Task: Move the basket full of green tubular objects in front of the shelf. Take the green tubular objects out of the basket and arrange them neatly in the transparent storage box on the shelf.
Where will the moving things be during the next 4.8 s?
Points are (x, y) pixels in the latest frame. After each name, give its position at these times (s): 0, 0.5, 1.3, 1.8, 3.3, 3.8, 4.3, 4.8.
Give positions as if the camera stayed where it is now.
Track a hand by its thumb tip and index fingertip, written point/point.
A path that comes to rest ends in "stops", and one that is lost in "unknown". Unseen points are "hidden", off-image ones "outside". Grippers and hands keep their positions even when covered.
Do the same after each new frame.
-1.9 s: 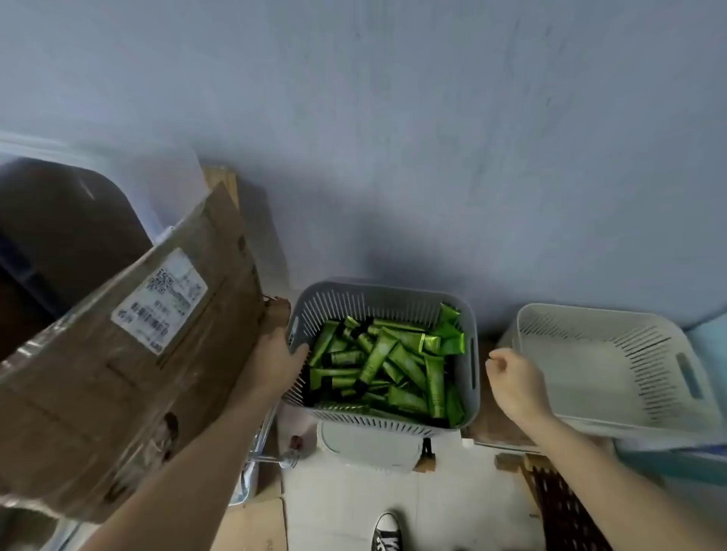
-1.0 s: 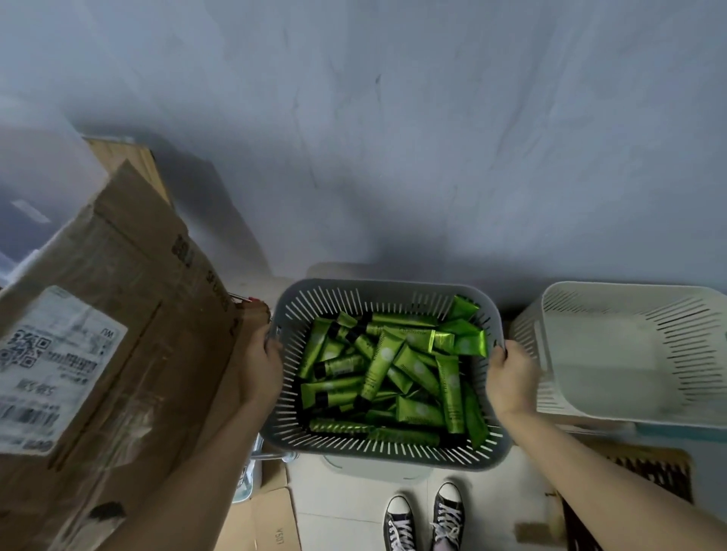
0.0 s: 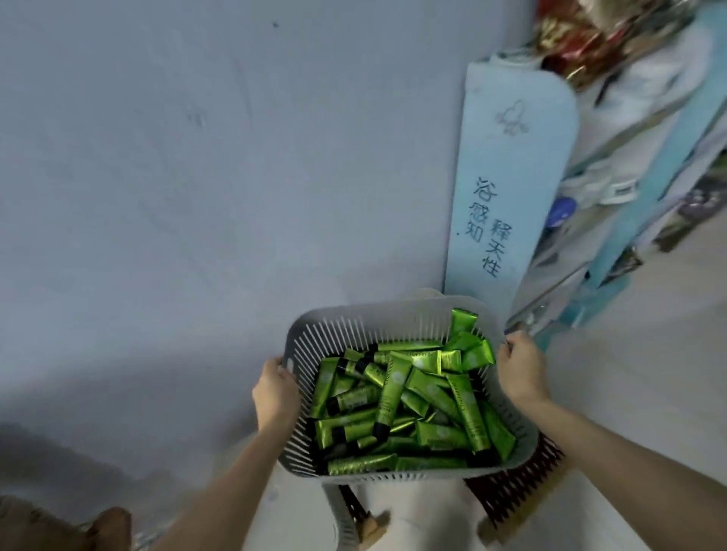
gray slotted plastic basket: (403, 392) (719, 394) outside outside outside outside outside outside
left hand: (276, 368)/(286, 363) (561, 324)/(552, 319) outside outside outside outside outside outside
right hand: (508, 343)/(505, 351) outside outside unknown

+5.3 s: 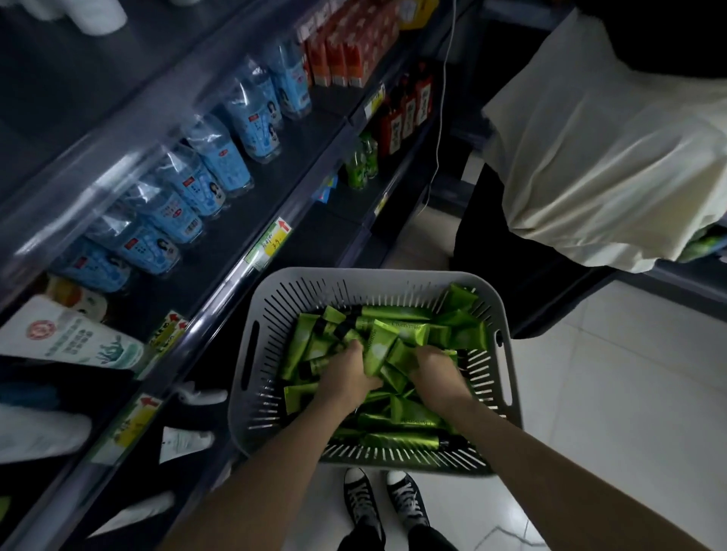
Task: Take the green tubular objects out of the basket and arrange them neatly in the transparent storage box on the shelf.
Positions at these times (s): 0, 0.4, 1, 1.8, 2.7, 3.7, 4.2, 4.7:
green tube with black cap: (376, 352) (348, 350) (248, 271) outside outside outside outside outside
green tube with black cap: (406, 361) (407, 361) (305, 264) outside outside hidden hidden hidden
left hand: (384, 377)/(363, 355) (356, 389)/(340, 378) (244, 328)/(208, 289) unknown
right hand: (420, 370)/(414, 367) (418, 374)/(419, 360) (284, 298)/(287, 292) unknown

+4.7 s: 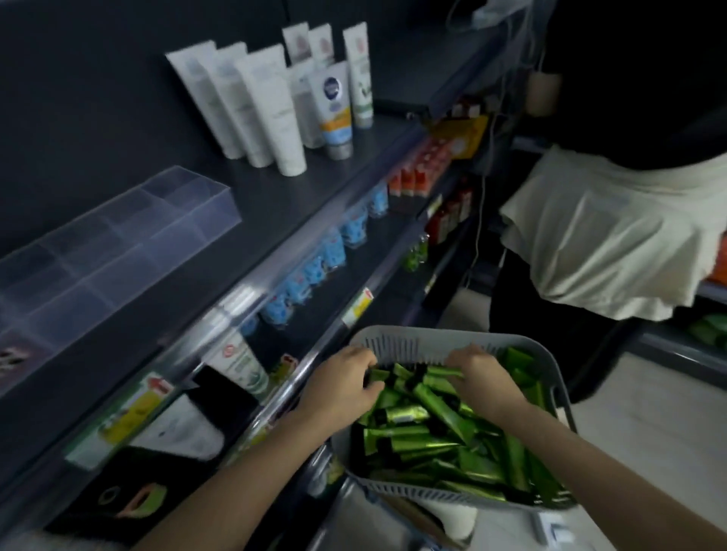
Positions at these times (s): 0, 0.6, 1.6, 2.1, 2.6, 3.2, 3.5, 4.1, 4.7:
green tube with black cap: (403, 415) (415, 409) (396, 357) (260, 252) outside outside outside outside outside
green tube with black cap: (443, 411) (438, 400) (434, 320) (274, 171) outside outside outside outside outside
left hand: (385, 377)/(376, 359) (412, 414)/(403, 409) (387, 371)/(380, 371) (265, 258)/(260, 285) outside outside outside outside outside
right hand: (449, 375)/(446, 366) (454, 419)/(459, 419) (440, 324)/(449, 306) (303, 174)/(328, 134) outside outside outside outside outside

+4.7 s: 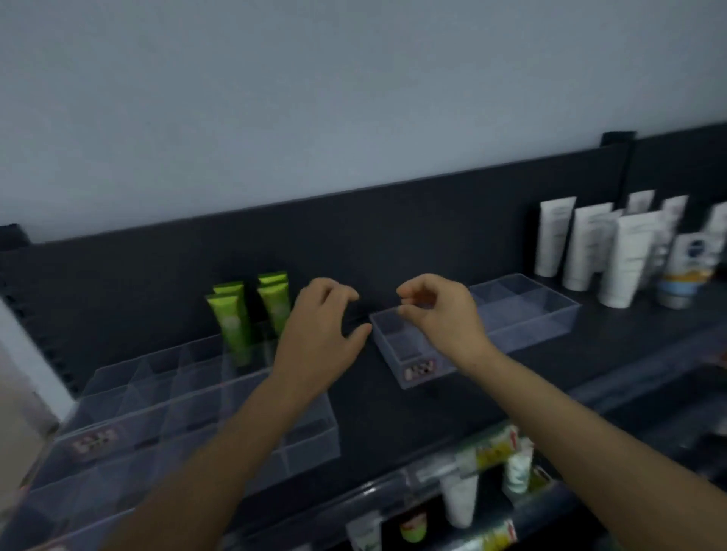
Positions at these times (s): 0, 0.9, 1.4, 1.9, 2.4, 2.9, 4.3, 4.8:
green tube with black cap: outside outside outside outside outside (641, 385) (127, 324) (137, 338)
green tube with black cap: hidden outside outside outside outside (726, 426) (160, 303) (172, 327)
left hand: (366, 327)/(354, 300) outside outside outside outside (661, 411)/(627, 391) (150, 326)/(130, 325) (159, 341)/(141, 336)
right hand: (400, 308)/(399, 295) outside outside outside outside (695, 405)/(708, 399) (169, 294)/(171, 276) (187, 311)/(183, 300)

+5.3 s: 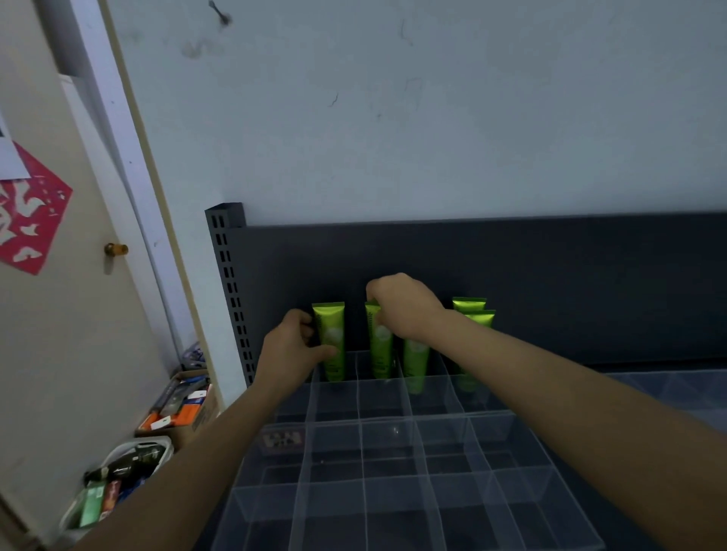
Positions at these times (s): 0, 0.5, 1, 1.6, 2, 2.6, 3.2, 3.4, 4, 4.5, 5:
green tube with black cap: (331, 340) (332, 341) (336, 323) stops
green tube with black cap: outside outside outside outside outside outside outside outside outside outside (370, 347)
green tube with black cap: hidden hidden hidden hidden hidden hidden outside outside outside outside (469, 352)
left hand: (337, 349)/(312, 317) (342, 349)/(312, 313) (569, 419)/(549, 373) outside outside outside outside outside outside (678, 389)/(690, 398) (360, 304)/(359, 300)
right hand: (392, 305)/(377, 303) (384, 309)/(374, 284) (589, 369)/(579, 330) outside unknown

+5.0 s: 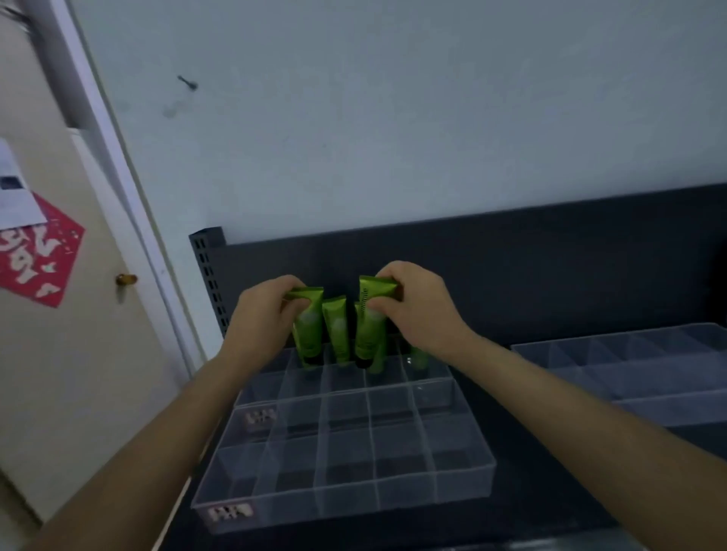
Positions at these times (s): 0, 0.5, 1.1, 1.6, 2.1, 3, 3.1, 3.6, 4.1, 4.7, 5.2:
green tube with black cap: (308, 326) (300, 341) (299, 347) (307, 344) stops
green tube with black cap: (371, 320) (337, 333) (338, 342) stops
left hand: (305, 296)/(306, 294) (293, 319)/(294, 317) (296, 325)/(280, 304) (458, 369)/(443, 335) outside outside outside outside outside outside outside
right hand: (369, 298)/(375, 292) (327, 313)/(335, 298) (329, 315)/(335, 297) (495, 342)/(492, 322) outside outside outside outside outside outside outside

